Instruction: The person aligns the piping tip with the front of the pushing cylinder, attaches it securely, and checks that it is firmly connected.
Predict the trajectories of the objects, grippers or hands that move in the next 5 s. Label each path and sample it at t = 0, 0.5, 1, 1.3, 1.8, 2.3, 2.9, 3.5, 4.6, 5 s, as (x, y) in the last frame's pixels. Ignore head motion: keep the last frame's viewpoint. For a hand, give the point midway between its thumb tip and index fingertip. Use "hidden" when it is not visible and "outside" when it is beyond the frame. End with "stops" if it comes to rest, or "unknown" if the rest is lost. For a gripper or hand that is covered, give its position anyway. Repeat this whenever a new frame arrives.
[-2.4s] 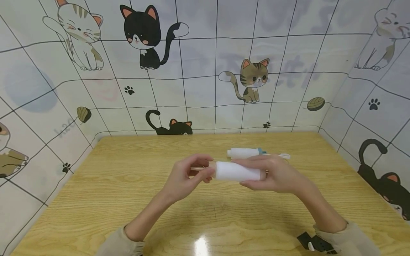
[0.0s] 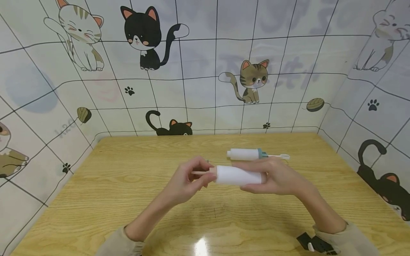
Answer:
white piping syringe with pink ends: (239, 176) (240, 176) (238, 176) (236, 175) (234, 177) (233, 180) (231, 183) (230, 187) stops
left hand: (216, 177) (218, 177) (217, 177) (215, 176) (214, 179) (215, 183) (214, 185) (213, 189) (211, 185) (209, 177)
right hand: (240, 178) (242, 178) (243, 177) (245, 177) (248, 179) (248, 183) (248, 187) (246, 190) (240, 183) (240, 177)

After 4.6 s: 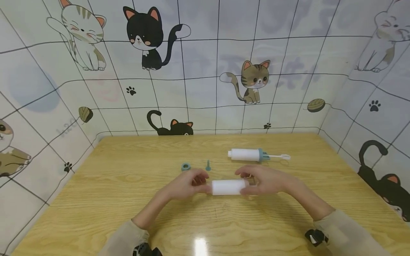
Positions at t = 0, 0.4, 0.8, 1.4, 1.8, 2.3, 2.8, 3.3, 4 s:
left hand: (212, 185) (210, 177) (205, 171) (193, 164) (190, 164) (190, 166) (191, 169) (192, 173) (193, 175)
right hand: (241, 183) (241, 177) (242, 168) (236, 158) (231, 158) (221, 159) (214, 162) (211, 165) (215, 161)

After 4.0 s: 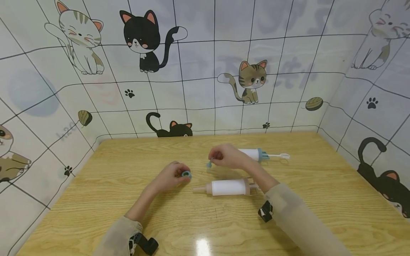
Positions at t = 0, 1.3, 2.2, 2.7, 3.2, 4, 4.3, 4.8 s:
blue coupler ring: (186, 175) (193, 163) (200, 160) (203, 160) (205, 161) stops
slender blue piping tip: (209, 164) (216, 158) (221, 163) (222, 161) (218, 163) (217, 164) (213, 165) (209, 163)
left hand: (192, 176) (197, 165) (204, 162) (207, 162) (209, 163) stops
right hand: (214, 161) (221, 157) (221, 161) (220, 162) (219, 167) (216, 168) (217, 168) (217, 164)

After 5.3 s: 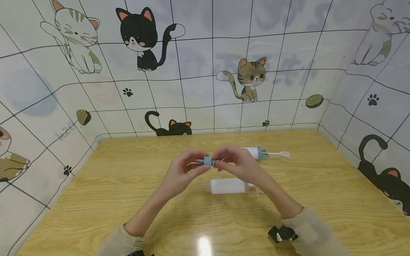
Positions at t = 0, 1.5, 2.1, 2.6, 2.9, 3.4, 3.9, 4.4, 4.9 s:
right hand: (217, 162) (218, 163) (218, 164) (218, 161) (219, 159) (228, 151) (238, 147) (248, 144) (255, 146)

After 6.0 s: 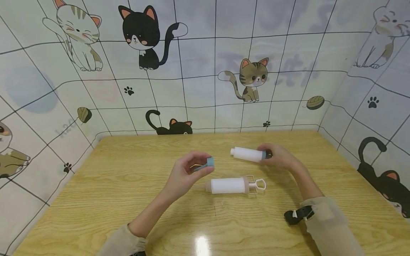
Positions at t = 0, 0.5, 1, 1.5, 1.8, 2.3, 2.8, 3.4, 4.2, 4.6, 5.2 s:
white piping syringe with blue cap: (253, 155) (253, 151) (250, 146) (244, 146) (240, 146) (237, 150) (235, 153) (237, 156) stops
blue coupler ring: (210, 162) (211, 162) (210, 162) (209, 161) (208, 160) (202, 154) (201, 153) (205, 157) stops
slender blue piping tip: (201, 167) (201, 167) (200, 167) (200, 167) (199, 166) (193, 159) stops
left hand: (214, 165) (213, 165) (213, 165) (213, 165) (211, 164) (205, 156) (205, 155) (208, 159) stops
right hand: (261, 156) (261, 154) (258, 149) (252, 150) (249, 149) (247, 152) (245, 155) (246, 159) stops

